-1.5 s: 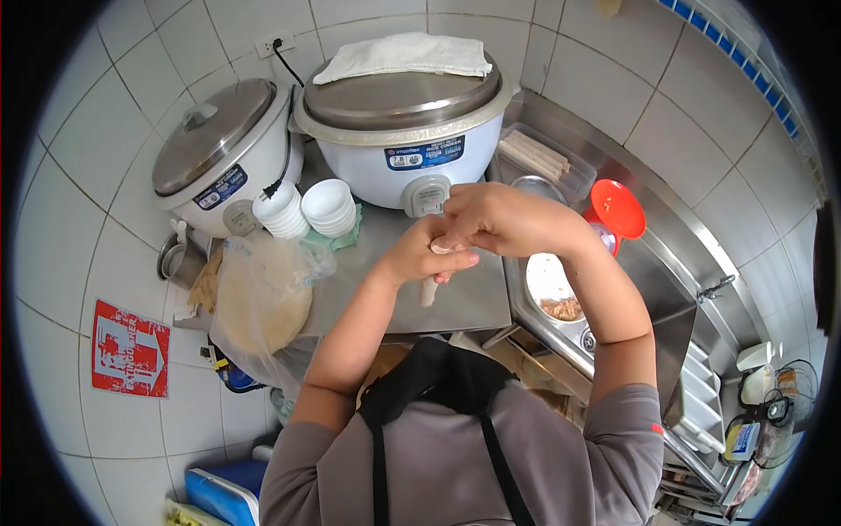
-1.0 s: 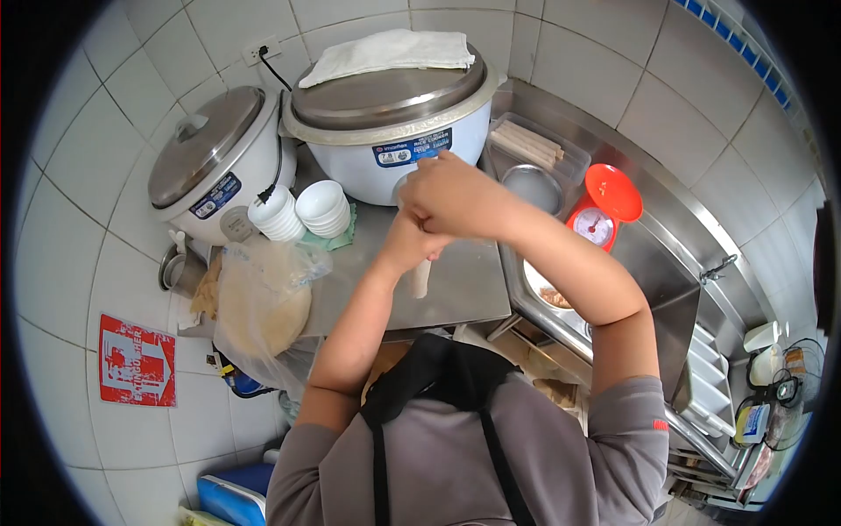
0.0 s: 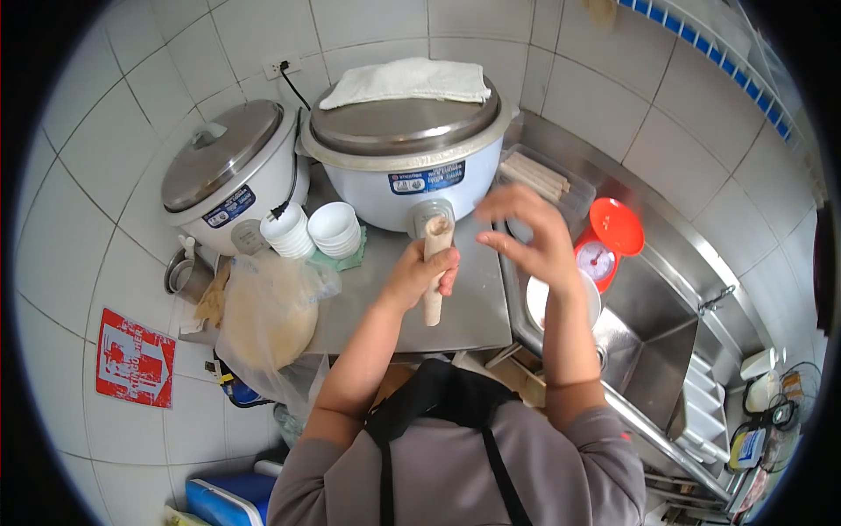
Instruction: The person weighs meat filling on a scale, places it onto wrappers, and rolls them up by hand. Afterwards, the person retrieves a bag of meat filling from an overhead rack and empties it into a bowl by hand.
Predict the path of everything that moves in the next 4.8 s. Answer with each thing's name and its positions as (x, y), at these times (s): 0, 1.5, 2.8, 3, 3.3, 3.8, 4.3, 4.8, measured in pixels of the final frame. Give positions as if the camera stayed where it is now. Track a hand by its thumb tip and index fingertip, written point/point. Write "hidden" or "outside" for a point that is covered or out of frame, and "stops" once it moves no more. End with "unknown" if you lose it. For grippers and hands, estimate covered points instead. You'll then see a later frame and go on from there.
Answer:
rolled spring roll: (435, 270) (434, 299) (531, 244) (551, 179) (541, 163) stops
left hand: (454, 252)/(453, 261) (358, 272)/(387, 262) (391, 319)/(384, 307) (394, 312)/(380, 303) (397, 307)/(379, 301) (399, 308)/(381, 303) (399, 313)/(380, 305) (315, 319)/(309, 311)
right hand: (484, 242)/(482, 214) (448, 310)/(448, 294) (520, 245)/(516, 249) (544, 181)/(547, 178) (530, 163)/(535, 158) (535, 164)/(536, 155) (559, 161)/(560, 162) (594, 129)/(593, 122)

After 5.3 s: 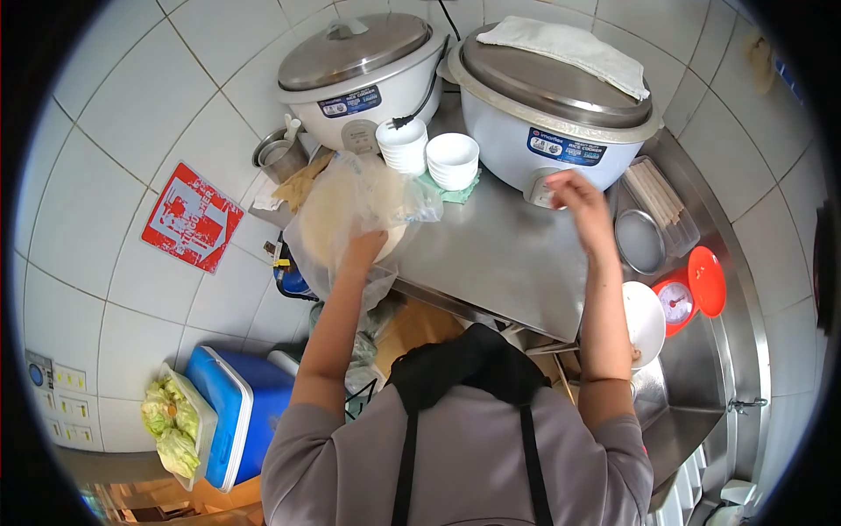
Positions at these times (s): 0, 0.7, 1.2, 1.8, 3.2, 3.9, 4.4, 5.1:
round spring roll wrapper: hidden (363, 234) (503, 232) (532, 275) (524, 260) stops
portion of meat filling: (621, 348) (621, 348) (621, 348) (621, 348) (615, 349) (642, 348) (705, 280) (711, 287)
left hand: (385, 236)/(380, 232) (369, 210)/(366, 212) (497, 139)/(497, 129) (496, 257)/(497, 256) (607, 340)/(604, 327) (612, 334)/(620, 321) (544, 254)/(547, 248) (501, 218)/(505, 218)
right hand: (556, 184)/(548, 184) (406, 211)/(390, 185) (550, 206)/(551, 203) (548, 297)/(562, 290) (612, 364)/(617, 353) (643, 353)/(632, 339) (709, 272)/(706, 277) (722, 278)/(723, 276)

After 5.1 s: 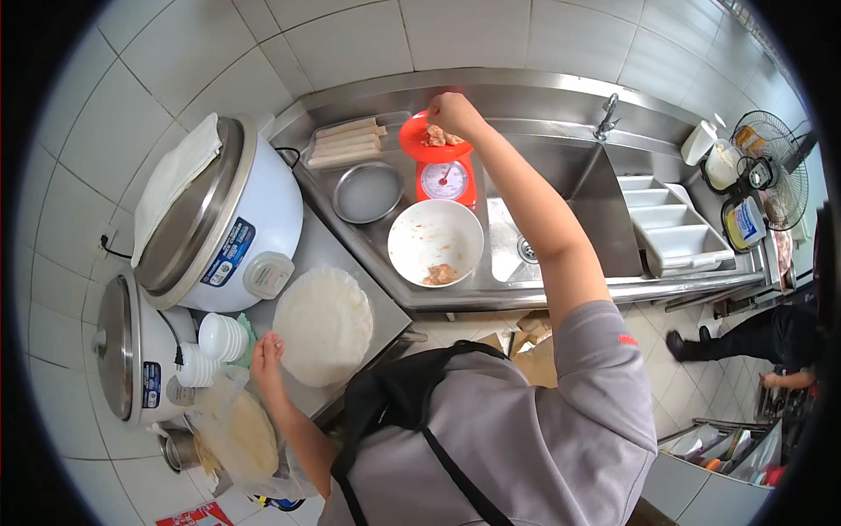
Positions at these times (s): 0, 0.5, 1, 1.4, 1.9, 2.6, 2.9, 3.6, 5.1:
left hand: (266, 341)/(270, 334) (265, 338)/(270, 331) (259, 352)/(262, 345) (252, 360)/(255, 351) (245, 374)/(250, 365) (254, 380)/(256, 371) (261, 375)/(262, 366) (262, 382)/(263, 373) (257, 390)/(259, 381)
right hand: (432, 120)/(434, 116) (435, 250)/(430, 248) (444, 278)/(440, 273) (450, 285)/(442, 278) (430, 117)/(434, 121) (436, 110)/(437, 106) (439, 111)/(435, 110) (447, 285)/(441, 278) (430, 125)/(429, 121)

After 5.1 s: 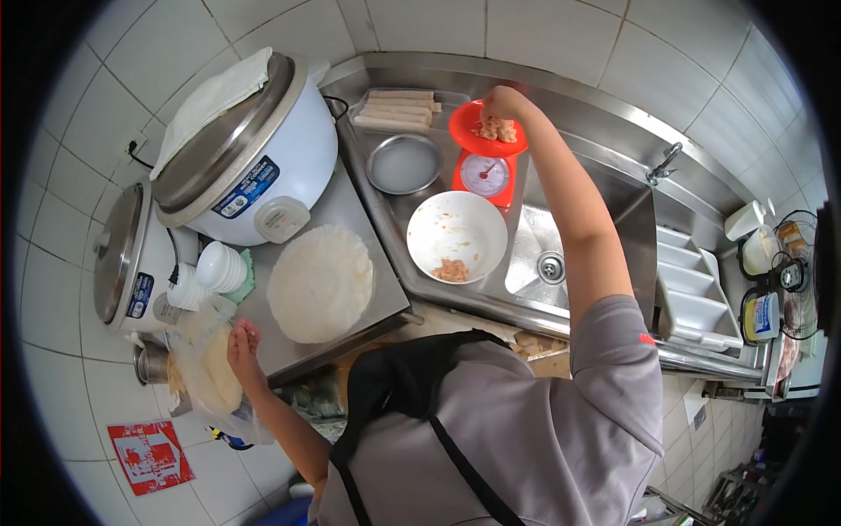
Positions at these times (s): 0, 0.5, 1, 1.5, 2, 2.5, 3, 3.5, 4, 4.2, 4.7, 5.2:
portion of meat filling: (495, 129) (494, 144) (380, 177) (309, 285) (316, 285) (309, 289) (300, 294) (299, 296) (316, 283) (319, 283) stops
left hand: (238, 329)/(243, 321) (221, 342)/(226, 335) (231, 324)/(237, 317) (300, 296)/(298, 289) (312, 294)/(300, 272) (308, 307)/(300, 289) (294, 312)/(290, 301) (293, 313)/(286, 298) (312, 290)/(312, 283) (319, 286)/(318, 280) (337, 282)/(335, 269) (341, 275)/(333, 260)
right hand: (486, 116)/(487, 111) (479, 141)/(474, 137) (377, 191)/(353, 182) (315, 287)/(308, 279) (322, 287)/(314, 271) (315, 297)/(310, 284) (302, 303)/(302, 291) (307, 303)/(301, 290) (325, 294)/(318, 278) (330, 293)/(323, 279) (348, 275)/(338, 264) (348, 270)/(343, 259)

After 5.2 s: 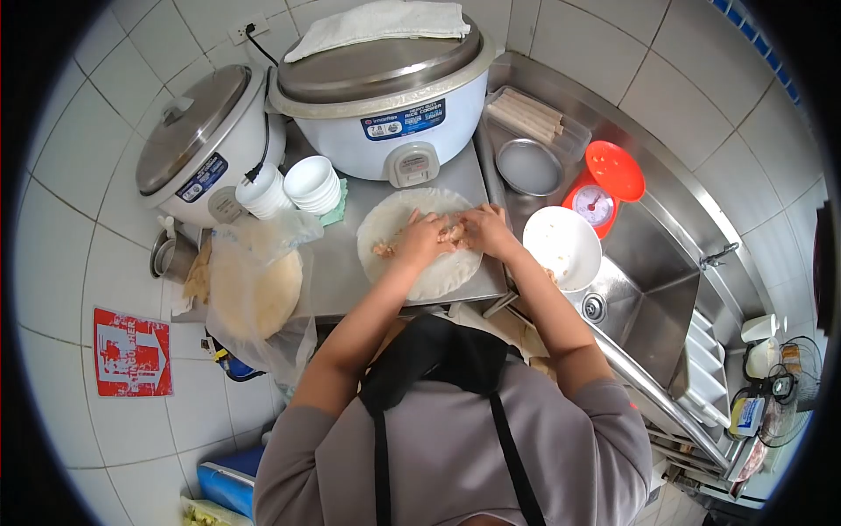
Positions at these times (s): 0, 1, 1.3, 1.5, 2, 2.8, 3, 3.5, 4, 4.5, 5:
round spring roll wrapper: (420, 245) (420, 245) (420, 245) (420, 245) (420, 245) (420, 245) (420, 245) (420, 245) (420, 245) (419, 243) (417, 223)
portion of meat filling: (426, 242) (425, 244) (418, 243) (406, 244) (412, 242) (410, 247) (414, 247) (423, 245) (426, 241) (421, 242) hidden
left hand: (454, 242)/(450, 225) (415, 257)/(415, 238) (406, 254)/(405, 238) (390, 261)/(390, 242) (396, 261)/(395, 241) (398, 249)/(398, 239) (410, 248)/(409, 237) (439, 252)/(437, 233) (403, 263)/(401, 240) (426, 282)/(421, 277) (389, 218)/(381, 215)
right hand: (464, 240)/(462, 228) (439, 250)/(441, 238) (433, 250)/(435, 240) (416, 244)/(418, 235) (417, 248)/(420, 239) (421, 253)/(419, 241) (425, 251)/(424, 239) (451, 252)/(450, 237) (466, 244)/(466, 231) (470, 274)/(462, 261) (459, 205)/(453, 201)

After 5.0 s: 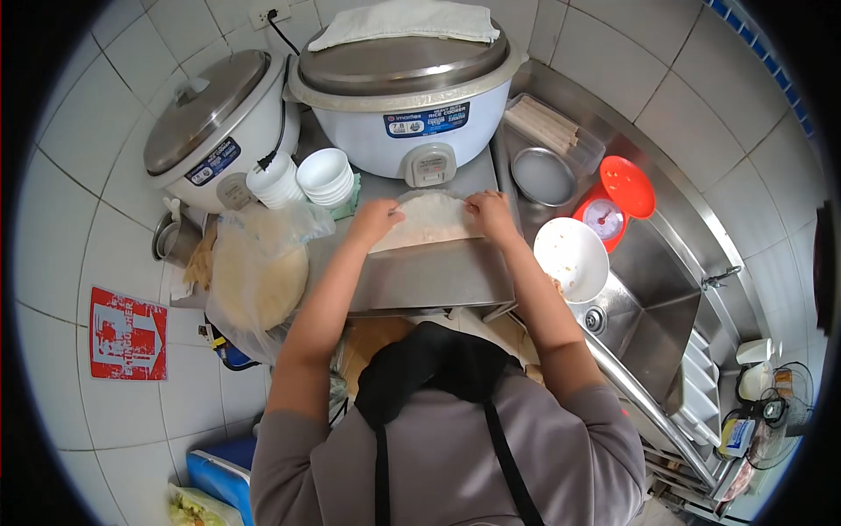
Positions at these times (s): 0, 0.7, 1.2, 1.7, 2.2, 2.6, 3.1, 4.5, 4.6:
round spring roll wrapper: (428, 224) (429, 223) (429, 225) (434, 232) (431, 233) (430, 238) (423, 246) (437, 228) (437, 228)
left hand: (403, 217)/(394, 214) (405, 195)/(404, 207) (405, 195)/(411, 206) (408, 199)/(411, 206) (418, 259)/(412, 245) (425, 261)/(418, 245) (384, 260)/(382, 252) (415, 246)/(411, 227) (413, 247)/(409, 228)
right hand: (474, 209)/(468, 205) (396, 245)/(398, 238) (408, 249)/(411, 239) (435, 246)/(434, 237) (458, 249)/(455, 235) (451, 255)/(449, 238) (470, 240)/(468, 236) (514, 185)/(518, 186) (536, 187)/(543, 195)

